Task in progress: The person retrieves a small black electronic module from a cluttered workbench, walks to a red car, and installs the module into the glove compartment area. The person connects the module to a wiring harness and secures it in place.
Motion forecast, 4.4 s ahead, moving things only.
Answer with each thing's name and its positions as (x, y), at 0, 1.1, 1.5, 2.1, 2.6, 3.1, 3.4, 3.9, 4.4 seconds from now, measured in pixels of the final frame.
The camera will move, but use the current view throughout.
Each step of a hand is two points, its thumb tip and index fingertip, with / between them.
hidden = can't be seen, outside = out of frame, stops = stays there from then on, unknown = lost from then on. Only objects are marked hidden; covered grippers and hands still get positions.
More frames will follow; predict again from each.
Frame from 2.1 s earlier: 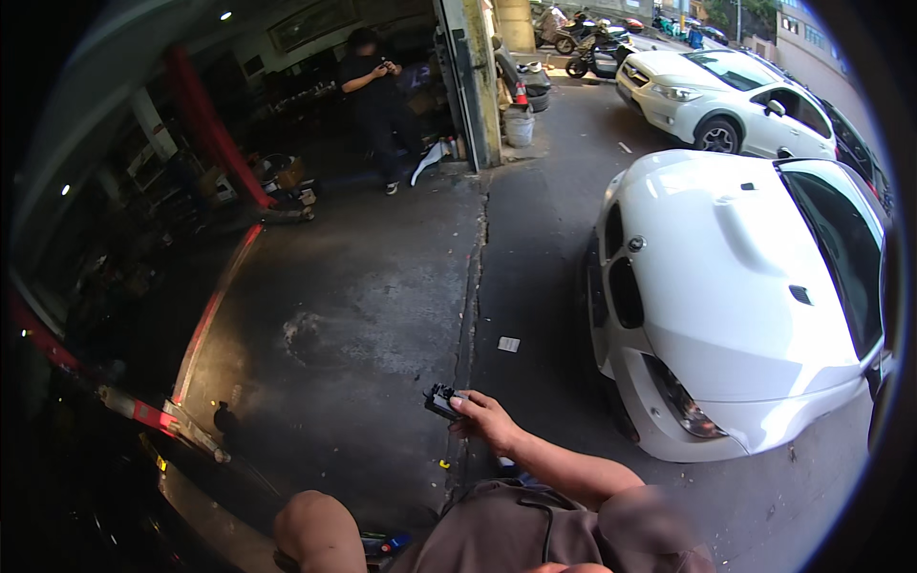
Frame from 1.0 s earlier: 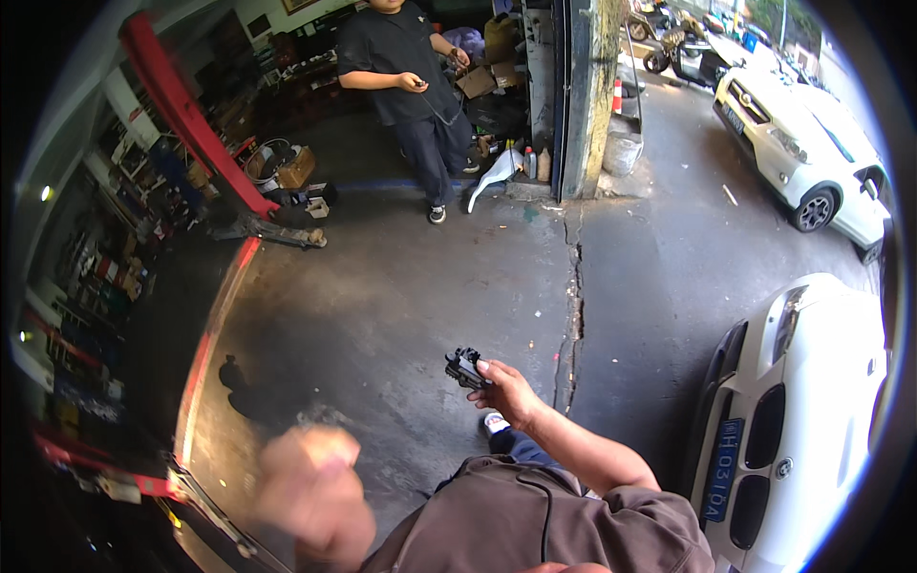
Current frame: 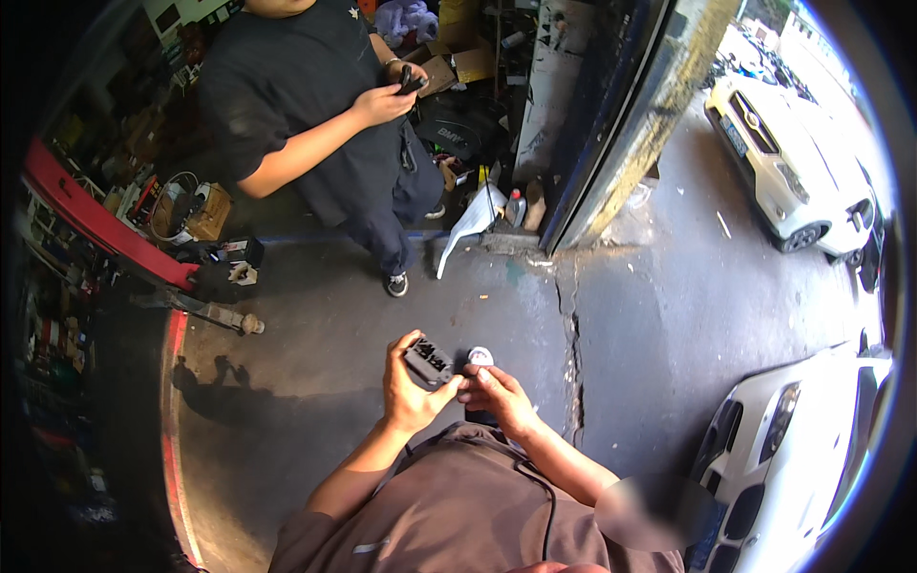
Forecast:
small black electronic module: (428, 362) (467, 132) (450, 122) (452, 107) (447, 100) (438, 99) (438, 100) stops
left hand: (453, 378)/(412, 333) (476, 146)/(468, 118) (468, 126)/(444, 114) (468, 115)/(441, 99) (463, 106)/(442, 93) (454, 104)/(434, 93) stops
right hand: (481, 371)/(466, 367) (516, 135)/(514, 143) (515, 107)/(514, 112) (513, 104)/(512, 109) (503, 119)/(502, 123) (486, 124)/(485, 129) (487, 127)/(486, 132) (482, 131)/(482, 137) (482, 133)/(481, 138)

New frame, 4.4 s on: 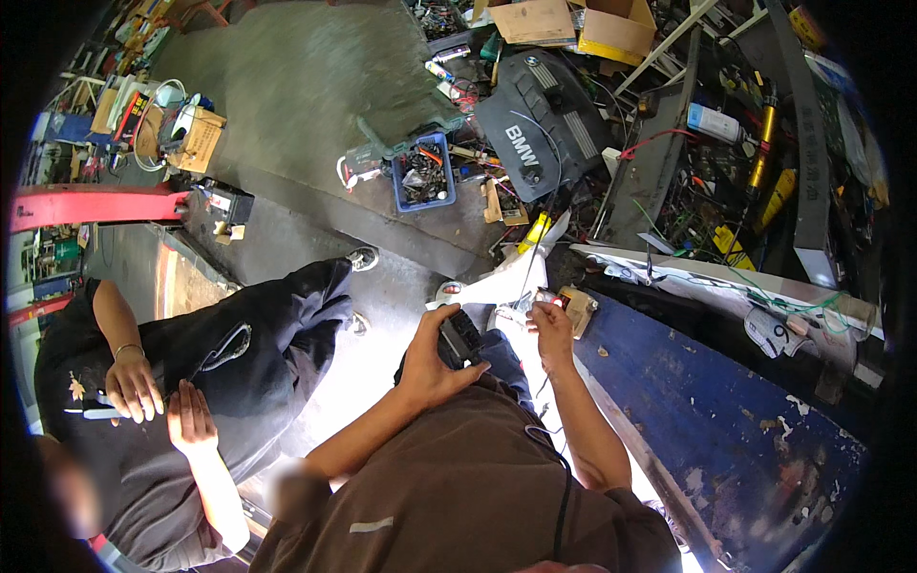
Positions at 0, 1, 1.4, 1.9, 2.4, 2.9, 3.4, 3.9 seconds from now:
small black electronic module: (458, 340) (472, 358) (463, 299) (539, 283) (529, 242) (522, 227) (504, 203) (494, 199)
left hand: (481, 364)/(454, 306) (494, 384)/(470, 329) (493, 320)/(458, 281) (562, 311)/(538, 256) (563, 273)/(525, 212) (560, 258)/(513, 195) (541, 235)/(493, 170) (528, 231)/(481, 165)
right hand: (533, 308)/(530, 306) (541, 320)/(538, 315) (477, 386)/(473, 365) (440, 470)/(422, 438) (446, 483)/(429, 445) (439, 483)/(421, 445) (424, 470)/(404, 431) (452, 385)/(444, 361)

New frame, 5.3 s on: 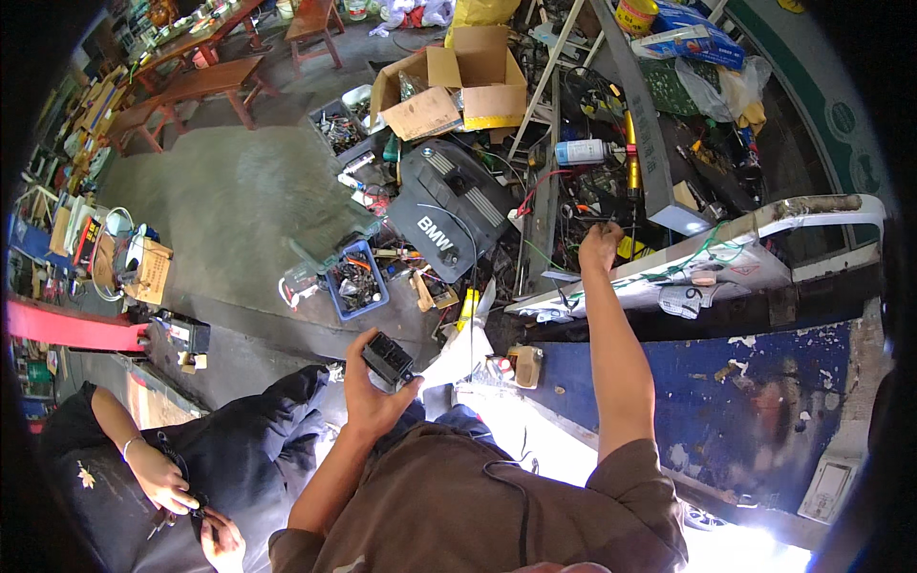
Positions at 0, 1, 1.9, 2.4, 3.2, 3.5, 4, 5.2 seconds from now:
small black electronic module: (387, 360) (523, 389) (533, 545) outside outside outside outside outside
clear-handled test probe with green wire: (596, 219) (637, 477) outside outside outside outside outside outside
left hand: (416, 382)/(375, 334) (524, 420)/(536, 358) (509, 547)/(566, 541) outside outside outside outside outside
right hand: (593, 224)/(609, 222) (637, 493)/(631, 459) outside outside outside outside outside outside

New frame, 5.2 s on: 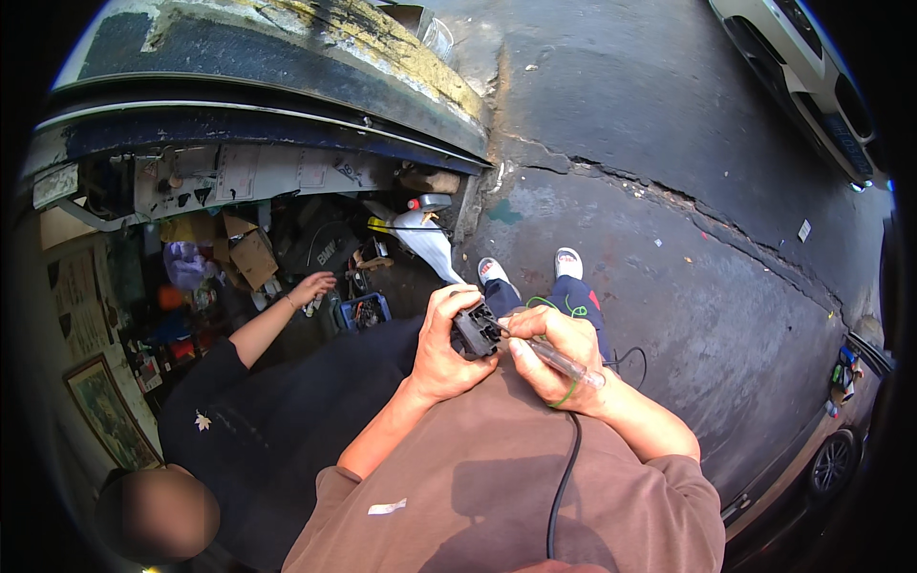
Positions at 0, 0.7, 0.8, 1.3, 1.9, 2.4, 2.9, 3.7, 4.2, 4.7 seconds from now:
small black electronic module: (477, 331) (464, 331) (461, 335) (471, 353) (472, 356) (468, 351) (465, 344) (458, 346) (455, 346) (443, 329)
clear-handled test probe with green wire: (556, 360) (556, 348) (554, 346) (539, 353) (531, 364) (519, 389) (516, 385) (507, 377) (508, 363) (528, 343)
left hand: (493, 350)/(478, 294) (489, 356)/(461, 298) (488, 364)/(459, 302) (482, 386)/(474, 318) (483, 389)/(478, 324) (494, 379)/(472, 322) (495, 375)/(466, 318) (488, 372)/(456, 319) (483, 371)/(449, 319) (472, 348)/(428, 303)
right hand: (510, 344)/(519, 334) (515, 341)/(517, 334) (514, 342)/(517, 336) (501, 353)/(505, 344) (493, 365)/(503, 355) (486, 369)/(491, 365) (483, 371)/(490, 364) (471, 360)/(478, 357) (471, 357)/(474, 350) (488, 339)/(495, 337)

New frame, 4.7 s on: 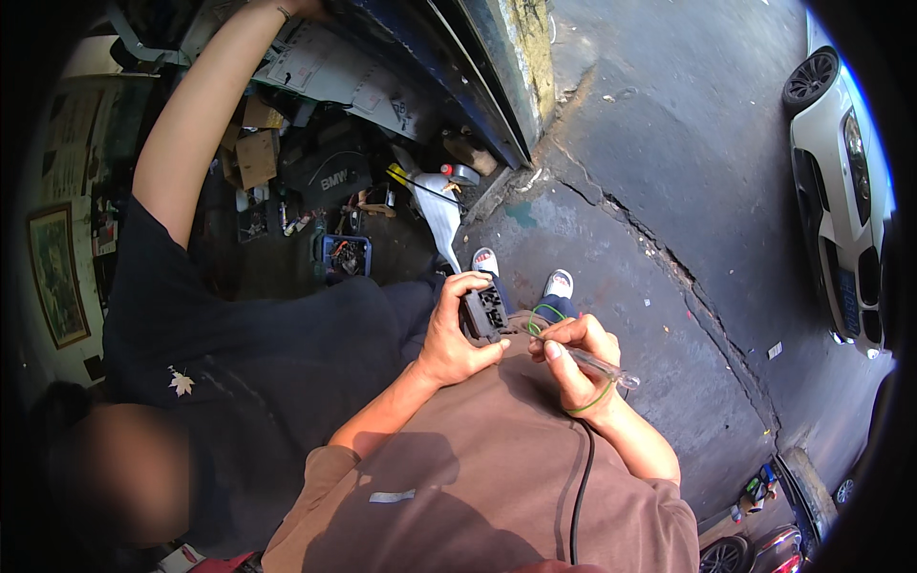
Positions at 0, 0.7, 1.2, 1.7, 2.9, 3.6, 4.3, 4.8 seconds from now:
small black electronic module: (484, 312) (464, 289) (461, 299) (448, 293) (341, 304) (365, 321) (407, 339) (538, 398)
clear-handled test probe with green wire: (585, 360) (584, 338) (578, 338) (564, 323) (260, 124) hidden hidden hidden
left hand: (502, 340)/(484, 282) (417, 274)/(479, 267) (414, 287)/(477, 260) (467, 324)/(417, 247) (362, 304)/(324, 293) (382, 306)/(353, 325) (401, 316)/(379, 361) (535, 389)/(527, 424)
right hand: (549, 343)/(553, 343) (548, 326)/(550, 318) (541, 327)/(542, 316) (528, 315)/(530, 302) (259, 126)/(252, 114) (337, 89)/(339, 84) (389, 331)/(409, 332) (524, 399)/(537, 395)

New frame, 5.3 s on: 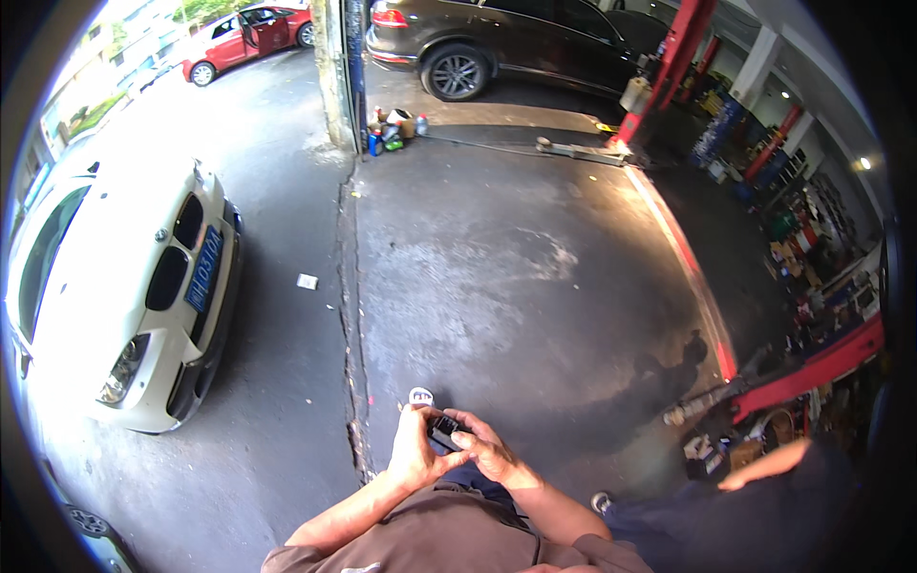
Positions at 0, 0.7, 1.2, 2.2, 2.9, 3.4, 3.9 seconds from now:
small black electronic module: (447, 431) (305, 186) (270, 109) (237, 58) (227, 54) (223, 47) (216, 47)
left hand: (471, 454)/(438, 410) (315, 190)/(298, 179) (262, 110)/(257, 111) (234, 56)/(233, 58) (227, 52)/(224, 53) (222, 45)/(222, 44) (216, 46)/(215, 45)
right hand: (456, 434)/(443, 414) (310, 178)/(312, 190) (270, 106)/(282, 114) (240, 54)/(242, 64) (228, 51)/(230, 57) (229, 43)/(226, 51) (219, 46)/(215, 51)

